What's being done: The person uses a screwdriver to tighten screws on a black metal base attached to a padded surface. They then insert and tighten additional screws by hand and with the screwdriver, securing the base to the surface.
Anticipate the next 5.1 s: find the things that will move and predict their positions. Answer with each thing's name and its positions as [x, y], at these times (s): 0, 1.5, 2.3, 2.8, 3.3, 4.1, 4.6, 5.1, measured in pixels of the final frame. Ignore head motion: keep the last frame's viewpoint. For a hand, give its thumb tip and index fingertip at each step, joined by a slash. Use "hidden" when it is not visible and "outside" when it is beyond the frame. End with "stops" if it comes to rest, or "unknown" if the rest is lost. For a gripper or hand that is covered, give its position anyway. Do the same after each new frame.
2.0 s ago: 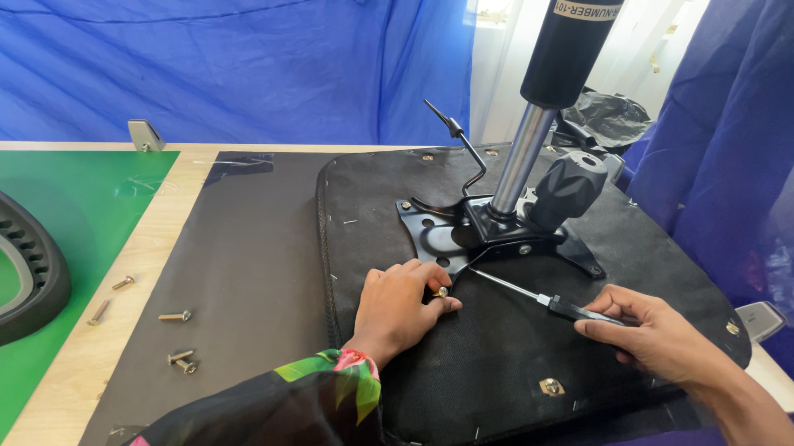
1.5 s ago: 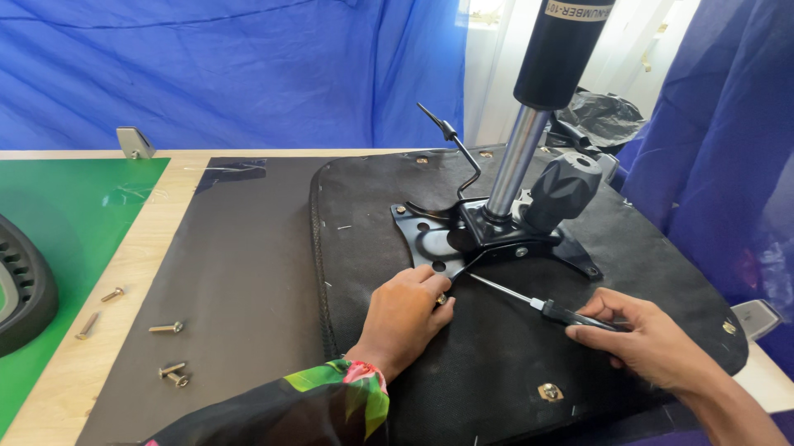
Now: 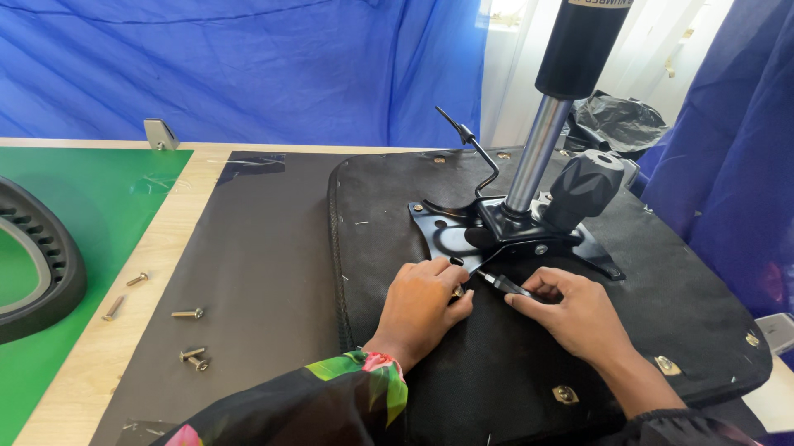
black-handled screwdriver: [506, 285] [540, 305] stops
silver screw: [458, 291] [440, 292] stops
left hand: [472, 293]/[463, 281] [448, 311]/[440, 247] [446, 303]/[436, 248] stops
right hand: [508, 297]/[520, 299] [442, 291]/[448, 287] [441, 292]/[449, 287] [441, 294]/[448, 284] [444, 294]/[447, 287] [440, 295]/[450, 284] [442, 293]/[446, 282] [443, 289]/[454, 282]

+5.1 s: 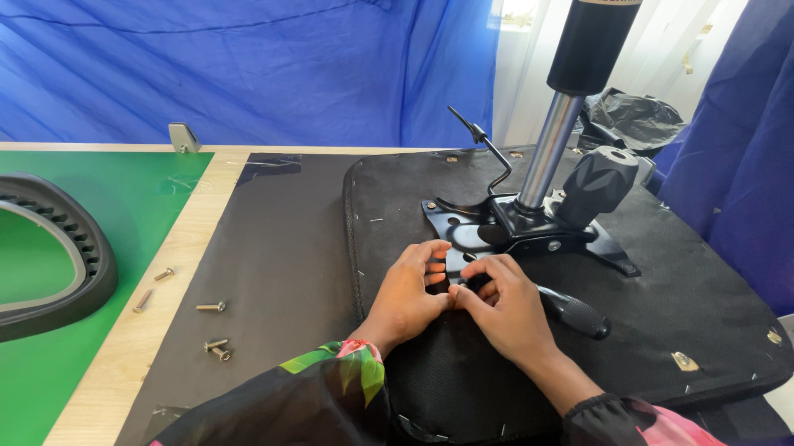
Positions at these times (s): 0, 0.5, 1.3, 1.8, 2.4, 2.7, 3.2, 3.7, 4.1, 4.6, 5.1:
left hand: [459, 299]/[449, 246] [462, 299]/[448, 246] [453, 309]/[423, 260] stops

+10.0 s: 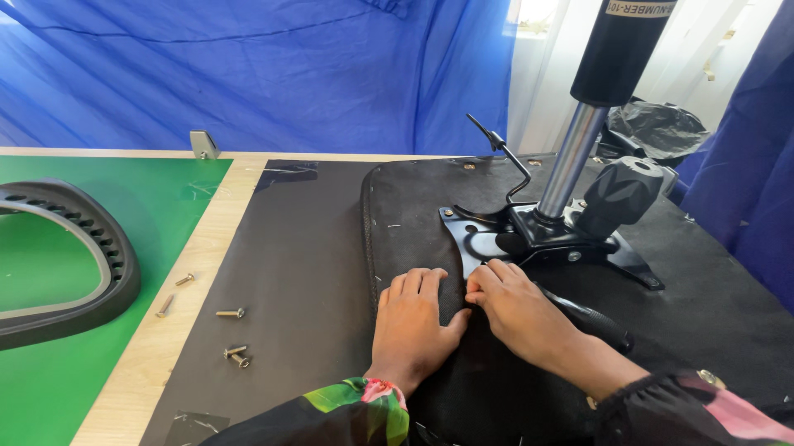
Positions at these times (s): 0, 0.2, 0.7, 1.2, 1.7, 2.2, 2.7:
black-handled screwdriver: [568, 310] [568, 310] [551, 302] [537, 295] [537, 303] [545, 323] [548, 344]
left hand: [465, 315]/[442, 273] [466, 315]/[442, 273] [466, 315]/[441, 274] [465, 314]/[472, 279] [463, 313]/[470, 280] [466, 329]/[449, 270] [480, 332]/[444, 268]
right hand: [471, 296]/[476, 292] [473, 297]/[476, 294] [517, 275]/[528, 247] [525, 304]/[550, 306] [529, 317]/[552, 314] [536, 337]/[557, 336] [545, 362]/[569, 360]

